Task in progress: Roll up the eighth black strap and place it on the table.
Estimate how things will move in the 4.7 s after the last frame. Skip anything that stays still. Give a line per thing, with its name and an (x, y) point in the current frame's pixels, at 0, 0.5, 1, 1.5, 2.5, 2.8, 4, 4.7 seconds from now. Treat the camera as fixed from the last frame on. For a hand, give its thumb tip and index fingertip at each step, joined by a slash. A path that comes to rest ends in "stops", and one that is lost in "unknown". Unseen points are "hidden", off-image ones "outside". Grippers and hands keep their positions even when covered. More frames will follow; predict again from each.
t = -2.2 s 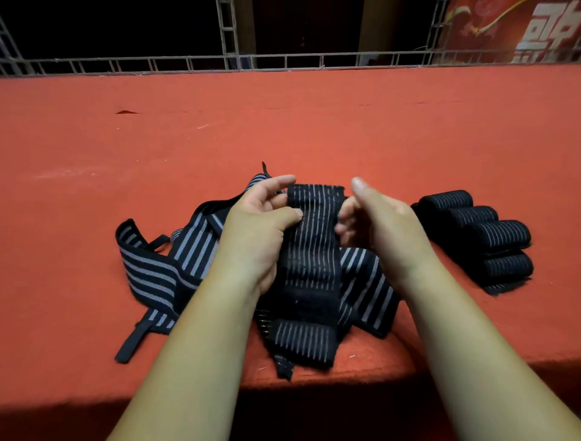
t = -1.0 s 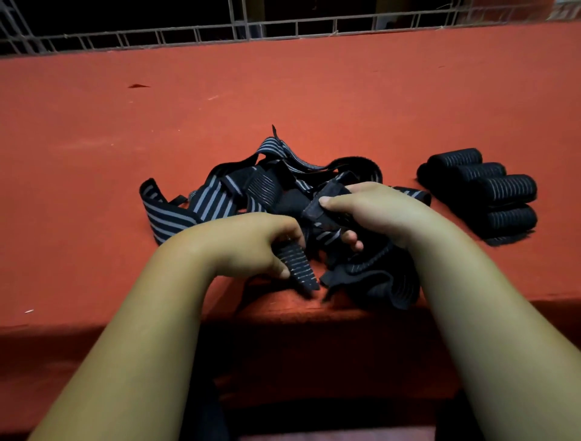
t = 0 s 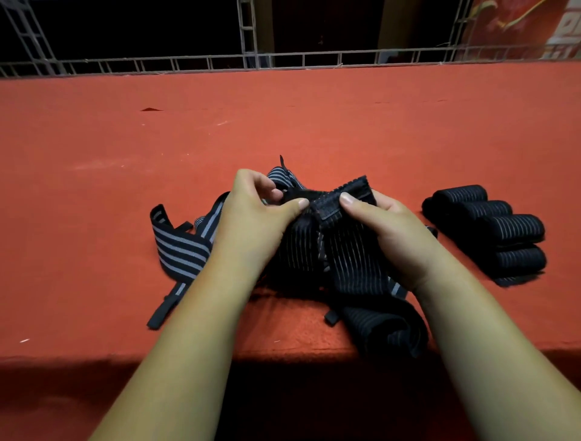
black pinstriped strap: (354, 268) (355, 273) (332, 245) (351, 205) (311, 232) (320, 275) (312, 272) (315, 275)
left hand: (303, 200)/(277, 189) (295, 179)/(307, 193) (272, 66)/(303, 80) unknown
right hand: (341, 199)/(329, 205) (339, 193)/(315, 193) (338, 102)/(313, 117) unknown

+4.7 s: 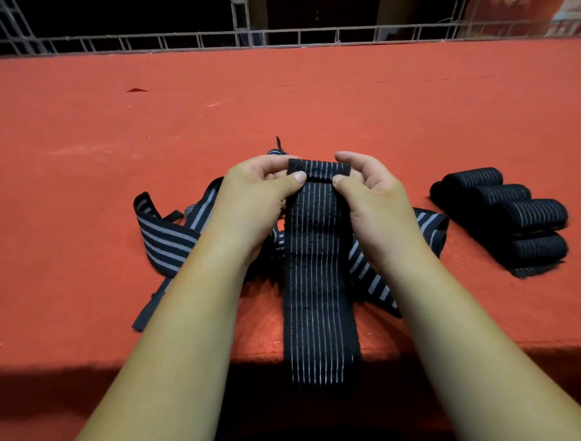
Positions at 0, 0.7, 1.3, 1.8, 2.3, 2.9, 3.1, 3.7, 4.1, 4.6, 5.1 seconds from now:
black pinstriped strap: (319, 268) (327, 268) (327, 266) (330, 264) (329, 264) (328, 263) (329, 261) (314, 255) (311, 256) (324, 244) (332, 245)
left hand: (300, 181)/(304, 166) (310, 191)/(320, 180) (310, 173)/(324, 163) (317, 171)/(327, 159) (321, 168)/(331, 170) (305, 169)/(312, 165) (304, 171)/(313, 164) (266, 155)/(272, 145) (274, 164)/(280, 152) (321, 178)/(327, 145) (330, 156)/(340, 171)
right hand: (339, 181)/(334, 161) (347, 168)/(337, 164) (349, 160)/(343, 156) (357, 169)/(340, 175) (348, 178)/(352, 149) (315, 185)/(308, 198) (321, 191)/(315, 198) (289, 237)/(286, 225) (312, 247)/(295, 240) (352, 153)/(335, 167) (364, 172)/(355, 151)

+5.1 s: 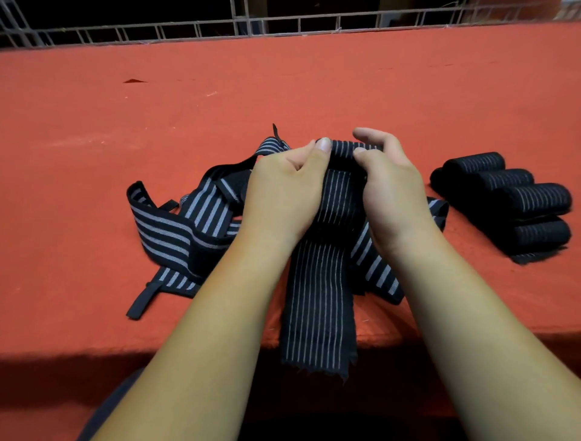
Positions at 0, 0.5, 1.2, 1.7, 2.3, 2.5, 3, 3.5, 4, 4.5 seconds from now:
black pinstriped strap: (327, 232) (325, 231) (327, 223) (320, 221) (321, 215) (323, 210) (321, 204) (323, 187) (325, 182) (322, 176)
left hand: (324, 140)/(335, 155) (311, 159)/(305, 143) (321, 160)/(325, 151) (315, 156)/(323, 146) (310, 179)/(323, 154) (324, 159)/(309, 144) (310, 158)/(306, 134) (313, 171)/(310, 152) (307, 137)/(291, 192) (312, 152)/(321, 143)
right hand: (360, 156)/(351, 134) (351, 153)/(338, 149) (363, 159)/(341, 161) (350, 143)/(351, 129) (352, 149)/(340, 149) (350, 157)/(348, 135) (347, 149)/(340, 145) (351, 146)/(331, 155) (344, 160)/(342, 137) (346, 144)/(319, 163)

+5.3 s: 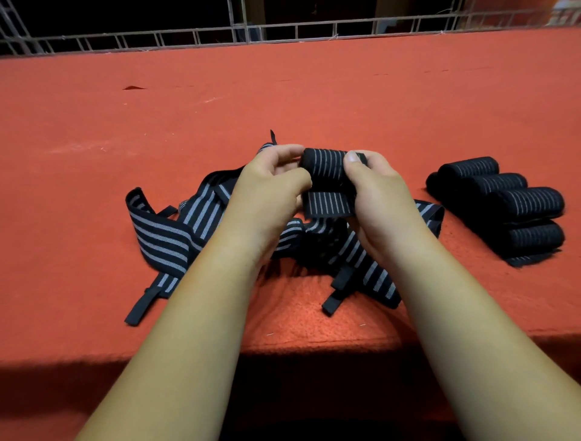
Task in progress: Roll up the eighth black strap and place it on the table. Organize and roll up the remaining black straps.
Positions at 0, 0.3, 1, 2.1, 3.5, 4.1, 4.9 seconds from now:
black pinstriped strap: (329, 177) (330, 181) (386, 184) (529, 174) stops
black wrap with wide grey stripes: hidden hidden hidden hidden (321, 194) (320, 193) (299, 150)
left hand: (305, 188)/(315, 157) (312, 163)/(318, 176) (370, 193)/(363, 178) (514, 180)/(497, 169) (336, 233)/(316, 203) (325, 211)/(314, 163) (270, 132)/(287, 151)
right hand: (348, 156)/(337, 162) (352, 178)/(339, 161) (411, 187)/(391, 159) (546, 172)/(552, 156) (325, 207)/(347, 195) (341, 209)/(329, 171) (345, 199)/(360, 148)

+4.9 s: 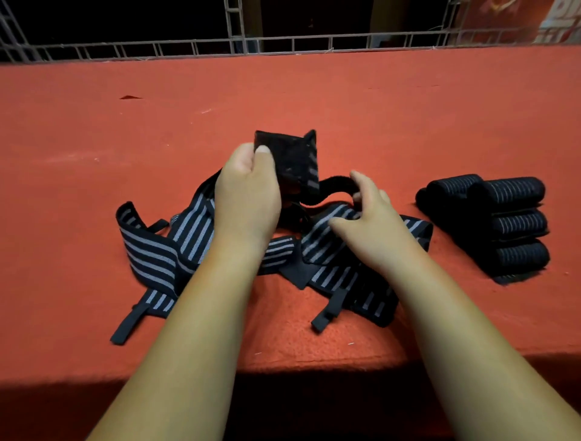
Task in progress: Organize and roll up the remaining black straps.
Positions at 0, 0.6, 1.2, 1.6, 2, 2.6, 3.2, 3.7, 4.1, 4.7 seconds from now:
black wrap with wide grey stripes: (289, 168) (324, 172) (341, 218) (341, 224) (337, 216) (195, 155) (84, 31) outside outside outside
tangle of grey-striped black wraps: (195, 241) (265, 248) (294, 256) (297, 257) (291, 264) (284, 227) (243, 270) stops
left hand: (260, 151)/(277, 169) (270, 157)/(290, 140) (297, 210)/(329, 207) (312, 228)/(323, 202) (300, 210)/(303, 207) (170, 124)/(165, 119) outside outside outside outside
right hand: (335, 216)/(350, 166) (349, 164)/(330, 170) (367, 186)/(356, 175) (353, 188)/(348, 184) (353, 183)/(359, 192) (355, 166)/(339, 170) (96, 14)/(163, 62) outside outside/(192, 47) outside

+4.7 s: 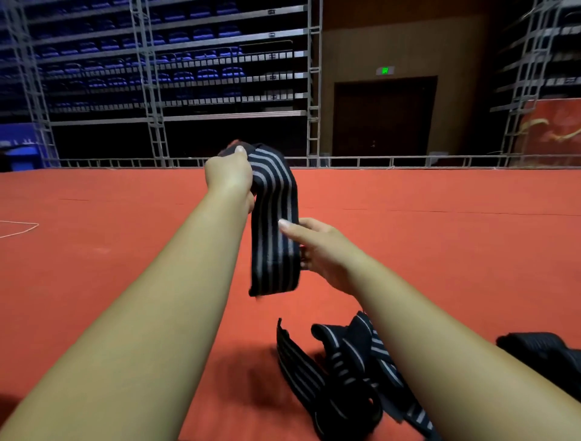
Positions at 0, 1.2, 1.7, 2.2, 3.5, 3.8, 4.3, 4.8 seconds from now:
black wrap with wide grey stripes: (275, 223) (229, 374) (234, 375) (227, 381) (253, 439) stops
tangle of grey-striped black wraps: (347, 382) (347, 382) (347, 382) (347, 382) (336, 331) (328, 332) (330, 329) (364, 358)
left hand: (241, 149)/(235, 156) (192, 290)/(186, 284) (208, 310)/(195, 302) (230, 365)/(212, 335) (321, 326)/(327, 323) (297, 261)/(304, 262) (294, 245)/(305, 245) (359, 330)/(354, 294)
right hand: (281, 221)/(276, 231) (245, 358)/(248, 354) (229, 338)/(248, 336) (223, 388)/(251, 349) (341, 268)/(331, 271) (325, 279)/(322, 306) (321, 319)/(334, 308) (363, 296)/(362, 314)

